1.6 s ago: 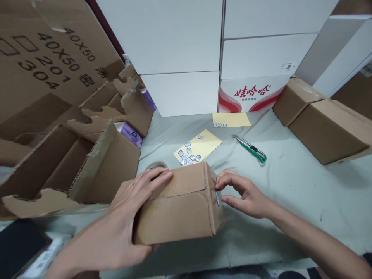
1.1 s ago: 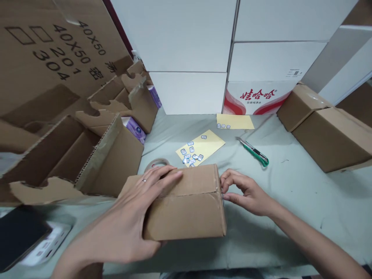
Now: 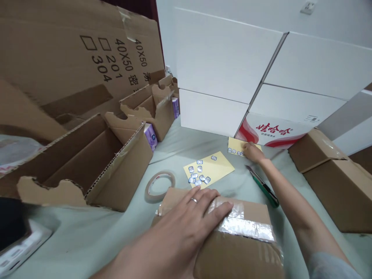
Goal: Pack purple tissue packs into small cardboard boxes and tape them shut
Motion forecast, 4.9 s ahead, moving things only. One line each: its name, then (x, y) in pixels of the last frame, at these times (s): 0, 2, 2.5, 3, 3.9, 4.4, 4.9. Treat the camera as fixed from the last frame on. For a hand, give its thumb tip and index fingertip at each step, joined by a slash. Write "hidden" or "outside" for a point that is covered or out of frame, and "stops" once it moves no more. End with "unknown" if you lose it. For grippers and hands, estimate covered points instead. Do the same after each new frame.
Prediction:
small cardboard box: (87, 164) (87, 164) (88, 165) (170, 217) (232, 236) outside (205, 258)
purple tissue pack: (151, 136) (151, 136) (151, 136) (151, 136) (137, 136) (191, 160) (262, 242)
green utility knife: (263, 187) (263, 187) (263, 187) (260, 177) (269, 180) stops

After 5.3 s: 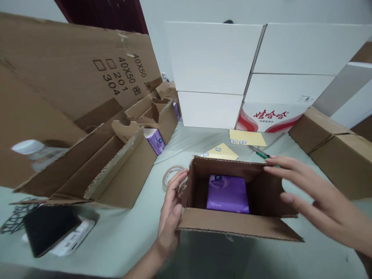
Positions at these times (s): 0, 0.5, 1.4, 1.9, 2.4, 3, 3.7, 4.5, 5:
small cardboard box: (235, 198) (236, 193) (241, 190) (242, 191) (246, 195) (244, 206) stops
roll of clear tape: (173, 178) (173, 178) (176, 177) (186, 164) (228, 161) (238, 163) (238, 171) (245, 170) (242, 172)
left hand: (179, 200)/(186, 176) (197, 214)/(204, 199) (176, 188)/(181, 180) (179, 170)/(184, 167) (232, 178)/(231, 154) (244, 189)/(244, 166) (247, 191)/(249, 175) (245, 177)/(237, 191) (246, 182)/(236, 186)
right hand: (280, 194)/(263, 171) (260, 185)/(255, 167) (271, 193)/(264, 184) (271, 192)/(264, 184) (270, 186)/(259, 179) (253, 182)/(240, 180) (257, 171)/(252, 171) (237, 191)/(236, 184) (246, 189)/(248, 196)

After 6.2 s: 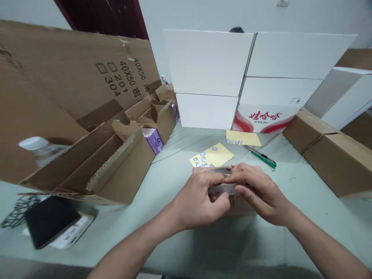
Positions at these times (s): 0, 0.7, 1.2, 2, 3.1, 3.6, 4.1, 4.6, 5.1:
roll of clear tape: (224, 178) (222, 176) (224, 175) (218, 171) (213, 177) (210, 182) (222, 180) (213, 180) (206, 185)
left hand: (224, 194)/(212, 198) (224, 197)/(216, 196) (221, 193)/(224, 197) (230, 181)/(231, 173) (220, 170)/(209, 168) (205, 177)/(206, 178) (215, 180)/(214, 183) (207, 181)/(209, 176) (196, 187)/(198, 193)
right hand: (235, 190)/(223, 186) (235, 189)/(225, 186) (237, 186)/(225, 183) (240, 173)/(239, 177) (239, 180)/(244, 185) (248, 183)/(252, 188) (246, 180)/(251, 184) (243, 177)/(242, 177) (245, 179)/(238, 186)

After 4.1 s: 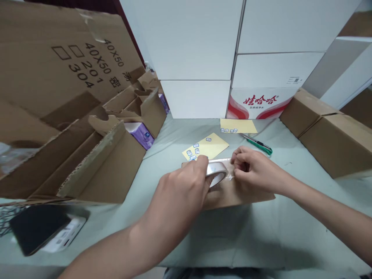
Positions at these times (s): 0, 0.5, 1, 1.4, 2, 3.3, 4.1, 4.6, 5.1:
roll of clear tape: (212, 174) (200, 176) (194, 182) (203, 175) (194, 183) (190, 184) (188, 184) (190, 186) (159, 171)
green utility knife: (258, 144) (258, 144) (258, 144) (258, 144) (258, 144) (258, 144) (262, 142) (265, 195) (278, 154)
left hand: (204, 174)/(203, 178) (193, 177)/(196, 172) (181, 185)/(185, 191) (200, 171)/(196, 184) (196, 182)/(194, 183) (175, 187)/(182, 193) (175, 185)/(183, 181) (176, 196)/(182, 186) (144, 159)/(152, 168)
right hand: (238, 171)/(244, 175) (235, 168)/(234, 169) (238, 170)/(231, 178) (240, 171)/(231, 179) (238, 181)/(226, 177) (237, 219)/(226, 168) (267, 148)/(268, 143) (278, 208)/(268, 187) (282, 166)/(284, 159)

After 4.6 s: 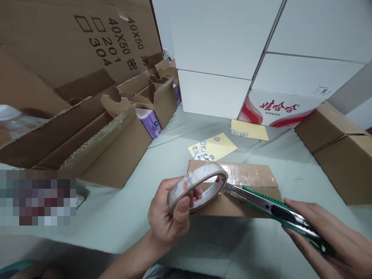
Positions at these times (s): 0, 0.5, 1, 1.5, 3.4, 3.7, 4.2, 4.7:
small cardboard box: (235, 188) (235, 188) (235, 188) (210, 191) (241, 181) (245, 180) stops
roll of clear tape: (198, 188) (166, 164) (164, 175) stops
green utility knife: (279, 213) (295, 168) (281, 186) stops
small blue and white sticker: hidden hidden hidden hidden (196, 154) (203, 200) (231, 208) hidden
left hand: (184, 197)/(190, 186) (153, 149)/(158, 159) (163, 164)/(160, 161) (163, 181)/(168, 183) (202, 155)/(199, 152) (200, 191)/(196, 193) (228, 203)/(225, 206) (225, 197)/(214, 194)
right hand: (290, 229)/(282, 204) (297, 183)/(298, 174) (287, 176)/(286, 165) (237, 221)/(222, 192) (266, 229)/(283, 195) (248, 219)/(253, 185) (245, 222)/(257, 185) (232, 208)/(270, 189)

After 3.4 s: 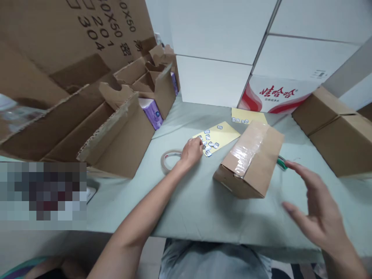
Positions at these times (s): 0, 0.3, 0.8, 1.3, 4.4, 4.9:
small cardboard box: (90, 133) (90, 133) (90, 133) (90, 133) hidden (268, 173)
purple tissue pack: (152, 113) (152, 113) (152, 113) (152, 113) (152, 113) (177, 118)
small blue and white sticker: (201, 142) (217, 178) (242, 184) hidden hidden hidden
left hand: (207, 143)/(203, 140) (213, 171)/(210, 173) (238, 180)/(236, 183) (235, 176)/(225, 174) (148, 188)/(37, 206) unknown
right hand: (275, 197)/(291, 165) (258, 192)/(263, 160) (256, 194)/(267, 160) (243, 184)/(279, 162) unknown

